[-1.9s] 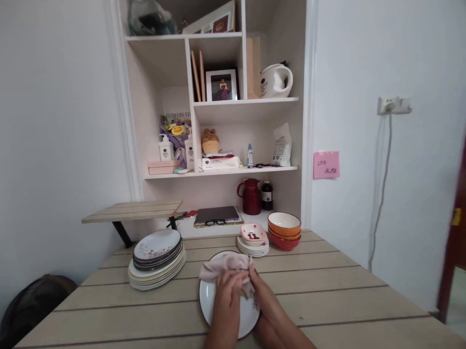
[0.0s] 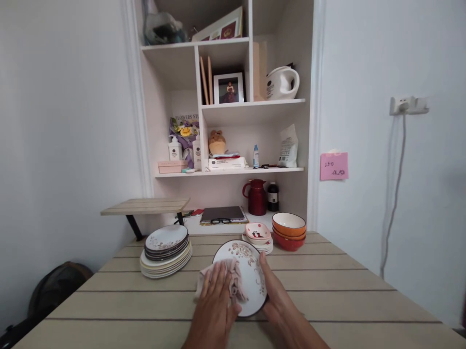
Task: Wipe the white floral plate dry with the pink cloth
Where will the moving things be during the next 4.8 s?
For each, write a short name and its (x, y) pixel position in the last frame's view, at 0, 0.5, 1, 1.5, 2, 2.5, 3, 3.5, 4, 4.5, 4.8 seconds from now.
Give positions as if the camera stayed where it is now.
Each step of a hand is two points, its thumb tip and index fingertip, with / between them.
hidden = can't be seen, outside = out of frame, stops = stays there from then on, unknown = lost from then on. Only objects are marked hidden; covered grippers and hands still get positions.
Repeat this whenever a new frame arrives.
white floral plate: (240, 278) (234, 282) (243, 273) (234, 284) (238, 278) (247, 270) (239, 267) (237, 278) (239, 269) (237, 272) (239, 279)
pink cloth: (222, 280) (234, 256) (225, 270) (215, 282) (219, 268) (230, 280) (225, 283) (219, 287) (225, 286) (222, 292) (220, 293)
left hand: (235, 304)/(235, 273) (246, 278)/(249, 253) (224, 287)/(226, 268) (205, 271)/(209, 247) (215, 254)/(216, 248) (229, 263)/(225, 262) (222, 266)/(220, 263) (222, 268)/(218, 268) (225, 267)/(222, 262) (226, 271)/(223, 267) (224, 272)/(223, 270)
right hand: (260, 251)/(237, 254) (253, 255)/(236, 257) (264, 249)/(246, 249) (241, 264)/(243, 255) (249, 261)/(245, 257) (261, 259)/(257, 255) (249, 259)/(242, 255) (248, 264)/(245, 253) (252, 261)/(247, 256) (253, 258)/(251, 249) (255, 264)/(247, 248)

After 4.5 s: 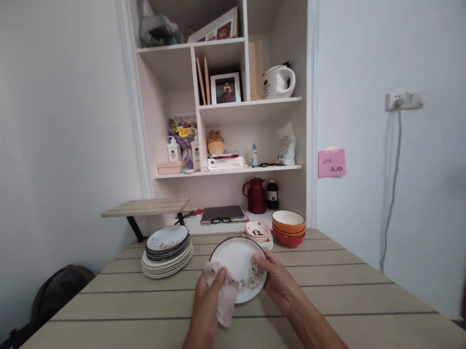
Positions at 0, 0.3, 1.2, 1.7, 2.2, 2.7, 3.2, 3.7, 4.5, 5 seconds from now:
white floral plate: (238, 269) (240, 277) (246, 266) (241, 278) (236, 281) (233, 281) (232, 283) (226, 285) (226, 287) (233, 284)
pink cloth: (224, 290) (222, 290) (237, 288) (237, 284) (233, 287) (245, 291) (227, 262) (244, 297) (228, 296) (222, 287)
left hand: (227, 268)/(224, 265) (225, 270)/(224, 268) (235, 271)/(227, 261) (230, 273)/(217, 259) (224, 275)/(224, 259) (236, 304)/(248, 289) (221, 273)/(231, 260) (240, 292)/(253, 281) (236, 296)/(249, 283) (211, 288)/(225, 269)
right hand: (253, 255)/(251, 246) (255, 261)/(247, 246) (256, 259)/(249, 258) unknown

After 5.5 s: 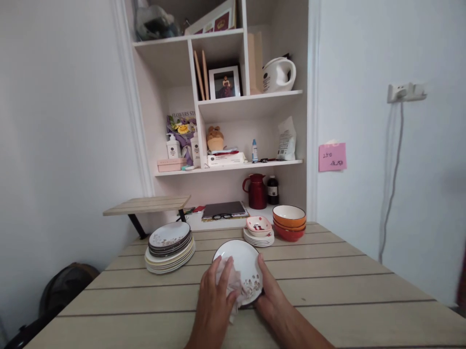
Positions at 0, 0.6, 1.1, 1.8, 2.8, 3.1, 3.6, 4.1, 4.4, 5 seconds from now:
white floral plate: (237, 273) (238, 273) (228, 291) (228, 294) (229, 286) (242, 272) (227, 295) (241, 270) (232, 283) (237, 278)
pink cloth: (228, 283) (252, 294) (232, 282) (237, 288) (234, 277) (226, 275) (227, 268) (246, 290) (235, 278) (239, 282)
left hand: (228, 289)/(232, 263) (252, 307)/(255, 291) (231, 282)/(234, 273) (244, 294)/(250, 284) (234, 287)/(245, 270) (225, 286)/(235, 272) (226, 283)/(236, 264) (254, 311)/(265, 290) (236, 288)/(245, 266) (244, 297)/(252, 273)
right hand: (257, 253)/(237, 256) (254, 252)/(235, 267) (242, 260)/(226, 269) (243, 259)/(228, 270) (244, 257)/(226, 264) (257, 250)/(239, 254) (241, 260)/(224, 266) (257, 250)/(238, 261) (248, 255)/(230, 262) (249, 256)/(235, 262)

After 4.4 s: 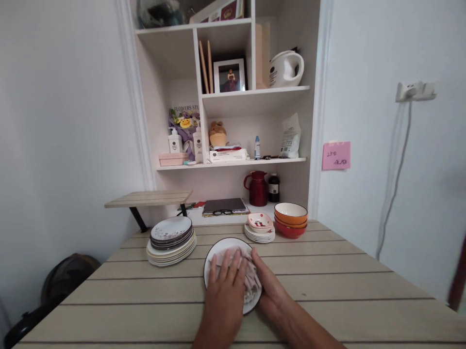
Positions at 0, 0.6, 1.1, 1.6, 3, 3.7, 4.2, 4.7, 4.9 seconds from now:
white floral plate: (233, 276) (238, 272) (245, 262) (235, 274) (229, 283) (241, 268) (247, 260) (232, 284) (236, 271)
pink cloth: (236, 272) (240, 276) (228, 267) (241, 276) (235, 277) (249, 288) (228, 273) (221, 275) (238, 283)
left hand: (237, 281)/(247, 260) (245, 291)/(253, 268) (239, 280)/(243, 261) (258, 306)/(256, 269) (245, 291)/(245, 261) (263, 319)/(260, 275) (246, 293)/(247, 266) (241, 287)/(241, 258) (253, 306)/(260, 278)
right hand: (249, 250)/(232, 257) (251, 251)/(237, 256) (259, 247)/(242, 249) (249, 252)/(234, 259) (245, 254)/(228, 261) (255, 248)/(234, 260) (262, 242)/(245, 248) (244, 258)/(229, 262) (252, 250)/(234, 261)

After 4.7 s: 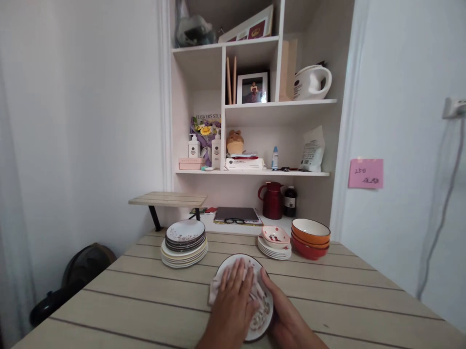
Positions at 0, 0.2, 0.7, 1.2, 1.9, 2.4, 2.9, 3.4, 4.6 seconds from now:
white floral plate: (244, 297) (249, 284) (245, 291) (253, 281) (245, 293) (263, 271) (246, 289) (256, 278) (239, 300)
pink cloth: (233, 285) (252, 297) (226, 278) (254, 294) (236, 273) (250, 296) (236, 277) (252, 295) (232, 272)
left hand: (254, 302)/(255, 271) (267, 326)/(277, 295) (246, 288)/(251, 266) (270, 319)/(283, 298) (253, 287)/(262, 267) (265, 311)/(274, 286) (248, 285)/(255, 263) (264, 310)/(274, 286) (236, 280)/(236, 256)
right hand: (259, 271)/(241, 273) (267, 264)/(247, 273) (262, 267)/(244, 269) (269, 260)/(249, 269) (261, 265)/(244, 269) (279, 257)/(259, 259) (264, 263)/(245, 267) (274, 262)/(253, 267) (259, 269)/(238, 273)

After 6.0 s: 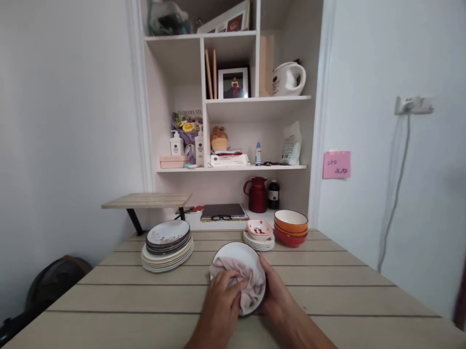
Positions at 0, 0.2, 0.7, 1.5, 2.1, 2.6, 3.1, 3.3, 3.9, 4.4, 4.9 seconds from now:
white floral plate: (238, 278) (250, 269) (233, 295) (233, 280) (250, 268) (233, 288) (245, 271) (233, 287) (248, 267) (232, 291) (236, 285)
pink cloth: (241, 280) (238, 282) (242, 282) (244, 281) (244, 284) (226, 270) (246, 284) (243, 284) (239, 283) (224, 271) (245, 292)
left hand: (233, 295)/(250, 282) (231, 296)/(248, 287) (235, 301)/(255, 277) (240, 308)/(255, 278) (244, 310)/(252, 280) (228, 292)/(233, 262) (242, 312)/(254, 281) (240, 307)/(253, 276) (241, 308)/(249, 277) (226, 295)/(235, 264) (244, 319)/(257, 286)
right hand: (256, 253)/(236, 260) (265, 249)/(249, 253) (247, 261)/(233, 269) (250, 258)/(233, 267) (264, 251)/(246, 255) (249, 260)/(233, 264) (260, 252)/(243, 258) (248, 259)/(233, 266) (263, 252)/(247, 256) (247, 262)/(230, 268) (249, 262)/(236, 270)

